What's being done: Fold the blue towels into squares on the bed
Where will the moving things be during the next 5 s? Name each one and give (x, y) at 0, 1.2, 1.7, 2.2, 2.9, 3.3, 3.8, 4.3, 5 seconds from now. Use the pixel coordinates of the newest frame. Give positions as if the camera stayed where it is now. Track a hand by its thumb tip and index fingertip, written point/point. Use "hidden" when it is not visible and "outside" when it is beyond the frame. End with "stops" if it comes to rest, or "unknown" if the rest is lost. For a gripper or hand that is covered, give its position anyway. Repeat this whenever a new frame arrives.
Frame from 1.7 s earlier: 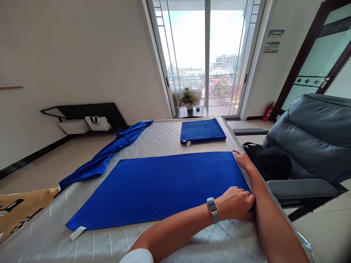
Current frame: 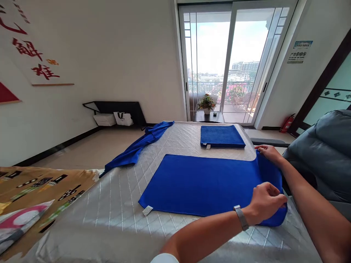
blue towel with white tag: (211, 184) (184, 187) (181, 187) (199, 184) (230, 182) (197, 180) (193, 179) (191, 178) (192, 199)
left hand: (288, 202)/(283, 199) (140, 203)/(143, 205) (136, 188)/(136, 189) (139, 155)/(141, 146) (178, 183)/(172, 169) (163, 191)/(164, 193) (156, 199)/(160, 193) (151, 193)/(153, 190) (140, 216)/(148, 207)
right hand: (257, 149)/(254, 149) (167, 154)/(164, 154) (201, 149)/(202, 147) (252, 143)/(248, 134) (251, 102)/(247, 97) (194, 167)/(191, 166) (227, 210)/(221, 207) (232, 206)/(226, 200) (250, 238)/(239, 224)

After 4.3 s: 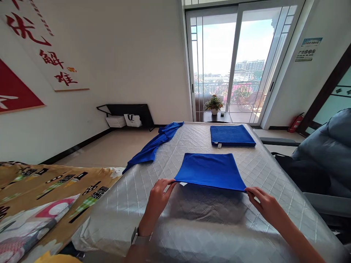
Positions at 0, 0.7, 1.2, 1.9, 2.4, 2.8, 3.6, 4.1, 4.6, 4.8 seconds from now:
blue towel with white tag: (210, 171) (214, 187) (225, 191) (214, 151) (212, 168) (211, 169) (212, 171) stops
left hand: (176, 184)/(176, 181) (172, 201)/(176, 194) (169, 153)/(172, 148) (182, 148)/(183, 147) (180, 183)/(184, 183) (173, 188)/(181, 185) (190, 182)/(194, 183) (227, 200)/(230, 183) (183, 189)/(183, 178) (182, 189)/(184, 181)
right hand: (250, 196)/(243, 191) (269, 222)/(259, 210) (295, 170)/(283, 157) (249, 155)/(245, 152) (244, 191)/(238, 191) (246, 192)/(240, 190) (244, 196)/(239, 197) (245, 196)/(239, 198) (241, 192)/(238, 195) (230, 186)/(230, 175)

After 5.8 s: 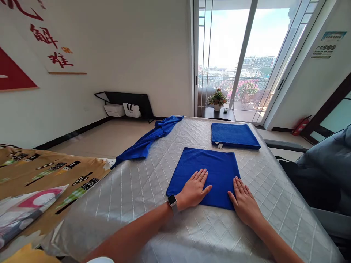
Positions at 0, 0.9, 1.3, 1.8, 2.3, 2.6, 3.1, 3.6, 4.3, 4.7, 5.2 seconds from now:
left hand: (211, 187)/(209, 173) (212, 176)/(205, 164) (223, 174)/(219, 163) (189, 163)/(183, 155) (189, 164)/(184, 155) (202, 167)/(199, 157) (220, 159)/(215, 152) (193, 153)/(188, 148) stops
right hand: (229, 193)/(233, 180) (226, 172)/(230, 163) (226, 172)/(230, 163) (227, 171)/(231, 163) (226, 159)/(229, 154) stops

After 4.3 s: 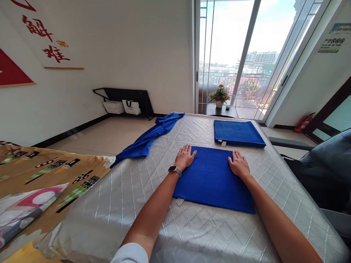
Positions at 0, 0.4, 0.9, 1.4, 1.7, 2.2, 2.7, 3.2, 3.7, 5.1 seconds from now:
left hand: (196, 151)/(190, 145) (196, 151)/(190, 145) (196, 151)/(190, 145) (196, 151)/(190, 145) (196, 151)/(190, 145) (196, 151)/(191, 145) (195, 151)/(190, 145) (200, 149)/(192, 144) (232, 159)/(228, 153) (196, 152)/(190, 145)

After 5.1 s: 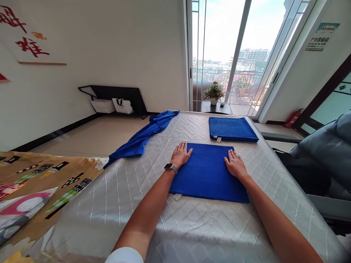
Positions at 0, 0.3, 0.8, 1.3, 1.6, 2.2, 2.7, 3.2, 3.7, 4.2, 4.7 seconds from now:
left hand: (192, 149)/(186, 143) (191, 149)/(185, 143) (191, 148)/(184, 142) (227, 163)/(226, 155) (199, 158)/(195, 150) (189, 158)/(182, 150) (189, 158)/(182, 150) (232, 155)/(229, 148) (194, 148)/(186, 142) (194, 148)/(186, 142) (234, 156)/(228, 148)

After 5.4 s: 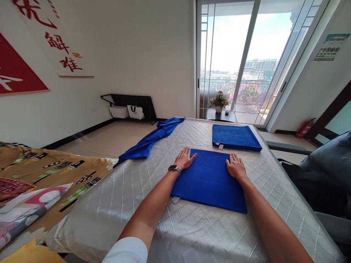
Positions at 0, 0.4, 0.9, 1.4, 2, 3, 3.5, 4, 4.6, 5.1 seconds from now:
left hand: (197, 154)/(190, 148) (197, 155)/(190, 148) (235, 170)/(231, 161) (197, 166)/(192, 158) (195, 166)/(188, 158) (194, 166)/(187, 157) (194, 166)/(187, 157) (193, 166)/(187, 157) (194, 166)/(186, 157) (192, 164)/(183, 157)
right hand: (228, 161)/(231, 154) (225, 167)/(231, 160) (228, 170)/(230, 161) (225, 167)/(231, 160) (225, 176)/(230, 167) stops

